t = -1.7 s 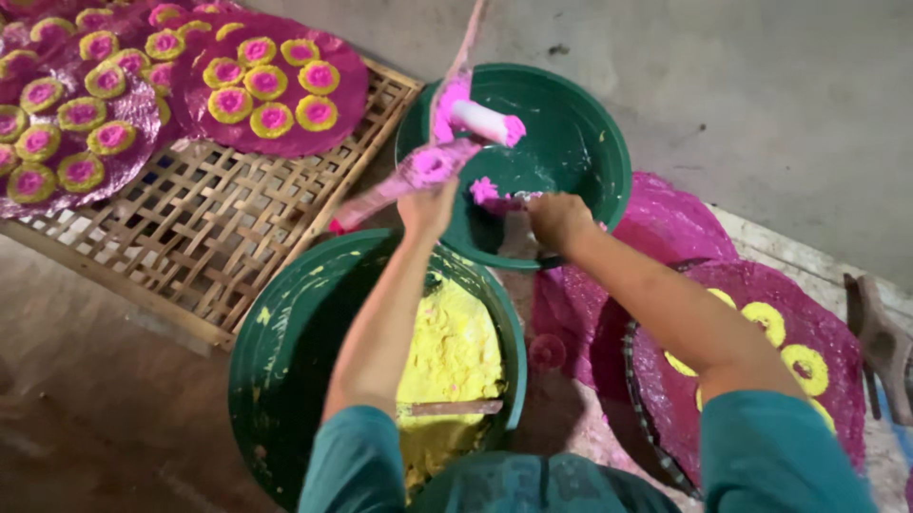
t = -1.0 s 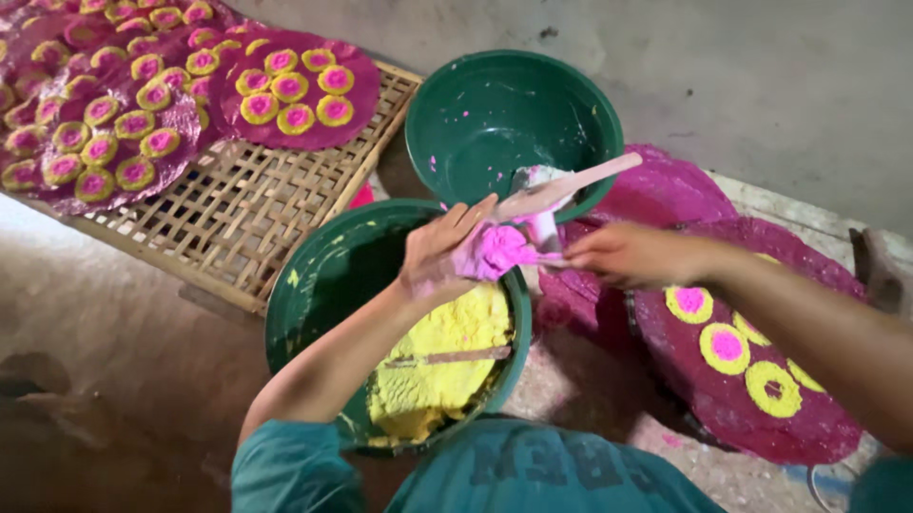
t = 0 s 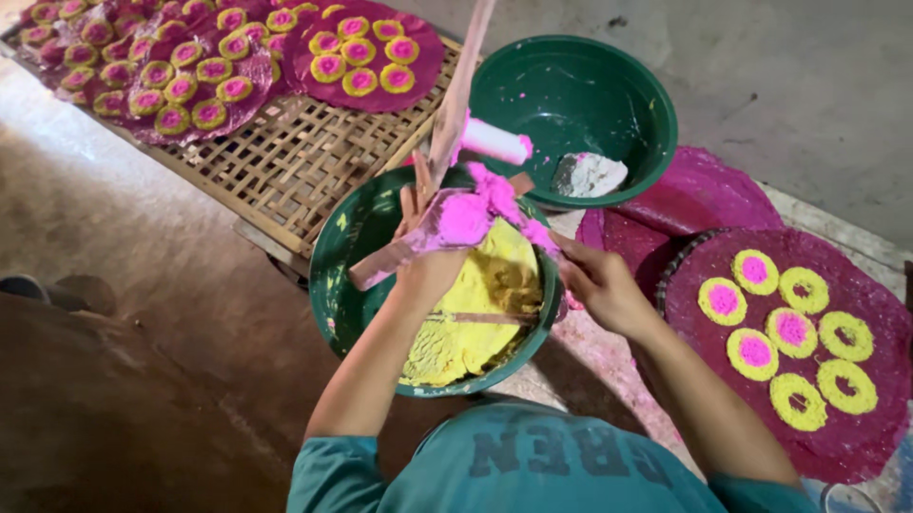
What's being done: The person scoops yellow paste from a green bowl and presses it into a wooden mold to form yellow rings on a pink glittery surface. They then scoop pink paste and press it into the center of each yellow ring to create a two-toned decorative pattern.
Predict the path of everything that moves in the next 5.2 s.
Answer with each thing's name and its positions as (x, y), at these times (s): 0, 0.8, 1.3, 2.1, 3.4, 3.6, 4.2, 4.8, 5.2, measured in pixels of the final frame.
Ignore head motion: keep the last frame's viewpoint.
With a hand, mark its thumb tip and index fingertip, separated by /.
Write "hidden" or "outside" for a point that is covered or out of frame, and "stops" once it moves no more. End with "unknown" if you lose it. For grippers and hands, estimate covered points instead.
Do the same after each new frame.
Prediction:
pink-stained wooden press mold: (454, 192) (474, 263) (480, 268) (450, 227) (671, 364) (744, 446) outside outside outside
wooden spatula with pink paste: (535, 232) (562, 278) (568, 292) (482, 260) (591, 197) stops
round tray with pink mesh and yellow rings: (785, 346) (785, 346) (785, 346) (785, 346) (785, 346) (785, 346) (785, 346) (750, 365) (767, 363)
left hand: (470, 231)/(460, 192) (470, 287)/(471, 253) (484, 293)/(479, 249) (445, 224)/(422, 193) (587, 411)/(602, 390) (668, 459)/(687, 441) outside/(888, 507) (704, 466)/(703, 447) (674, 410)/(685, 387)
right hand: (558, 272)/(546, 242) (573, 299)/(554, 279) (560, 310)/(548, 293) (523, 295)/(499, 249) (825, 360)/(721, 259) (857, 503)/outside outside outside outside

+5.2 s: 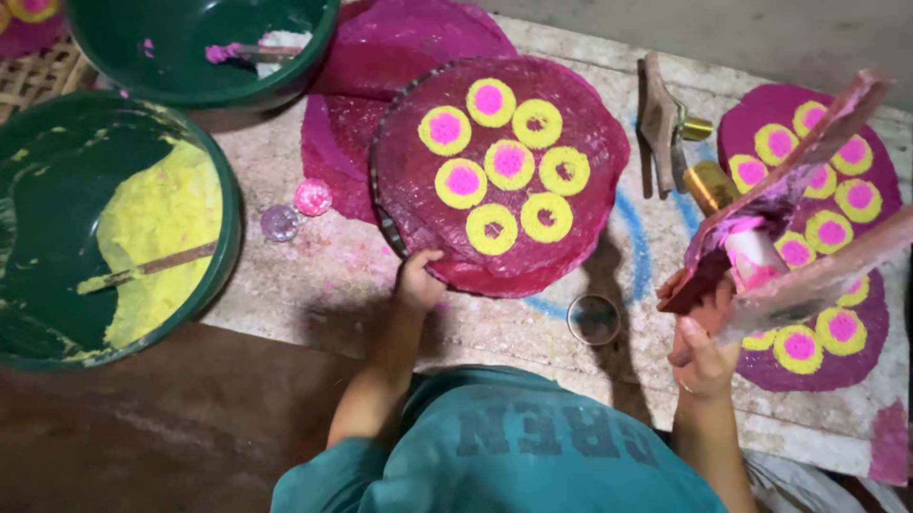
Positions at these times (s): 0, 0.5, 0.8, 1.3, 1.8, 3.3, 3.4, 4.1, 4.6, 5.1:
pink-stained wooden press mold: (756, 249) (702, 233) (663, 215) (594, 196) (658, 217) (666, 137) (662, 153) (632, 179) (450, 254) (419, 211)
round tray with pink mesh and yellow rings: (499, 174) (470, 206) (472, 197) (475, 191) (491, 160) (503, 191) (497, 207) (458, 208) (431, 213) (431, 213)
left hand: (436, 251)/(446, 225) (384, 287)/(382, 259) (363, 235)/(362, 217) (360, 200)/(372, 186) (403, 221)/(424, 208) (403, 135)/(421, 129) (399, 153)/(413, 144) (344, 245)/(350, 216) (306, 193)/(353, 144) (292, 167)/(302, 150)
right hand: (683, 329)/(713, 266) (645, 322)/(655, 262) (618, 304)/(623, 253) (588, 284)/(572, 240) (632, 312)/(624, 262) (613, 191)/(645, 166) (608, 207)/(635, 186) (597, 255)/(608, 219) (525, 260)/(500, 301) (473, 220)/(483, 267)

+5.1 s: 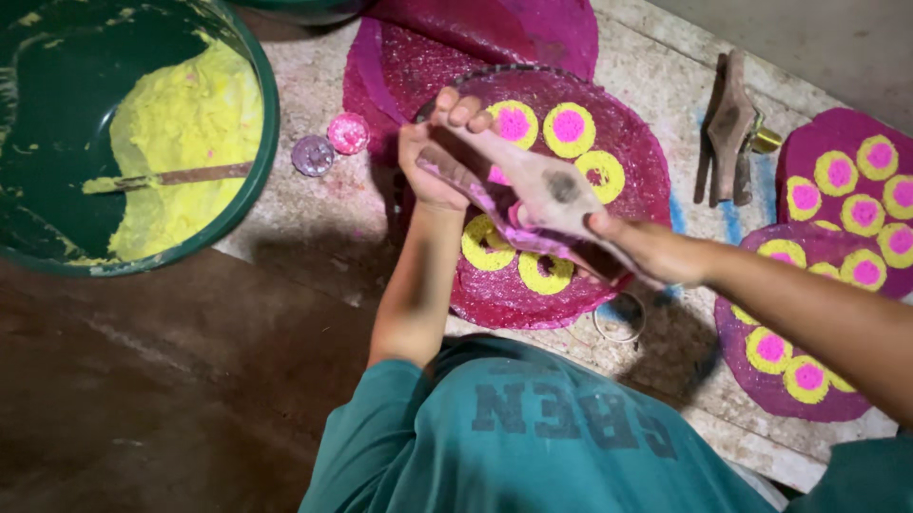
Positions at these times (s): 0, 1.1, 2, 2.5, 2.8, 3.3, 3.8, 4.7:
pink-stained wooden press mold: (545, 200) (609, 216) (679, 201) (698, 177) (681, 150) (661, 123) (655, 64) (687, 107)
round tray with pink mesh and yellow rings: (535, 197) (535, 197) (535, 197) (535, 197) (535, 197) (535, 197) (535, 197) (574, 224)
left hand: (421, 125)/(438, 108) (503, 129)/(526, 127) (579, 90)/(597, 107) (600, 44)/(625, 59) (587, 32)/(605, 52) outside/(615, 16) (442, 172)/(442, 154) (459, 172)/(461, 143)
right hand: (598, 220)/(578, 263) (654, 242)/(634, 292) (706, 237)/(684, 275) (724, 217)/(667, 251) (704, 186)/(693, 234) (688, 172)/(658, 196) (654, 107)/(680, 119) (654, 269)/(668, 267)

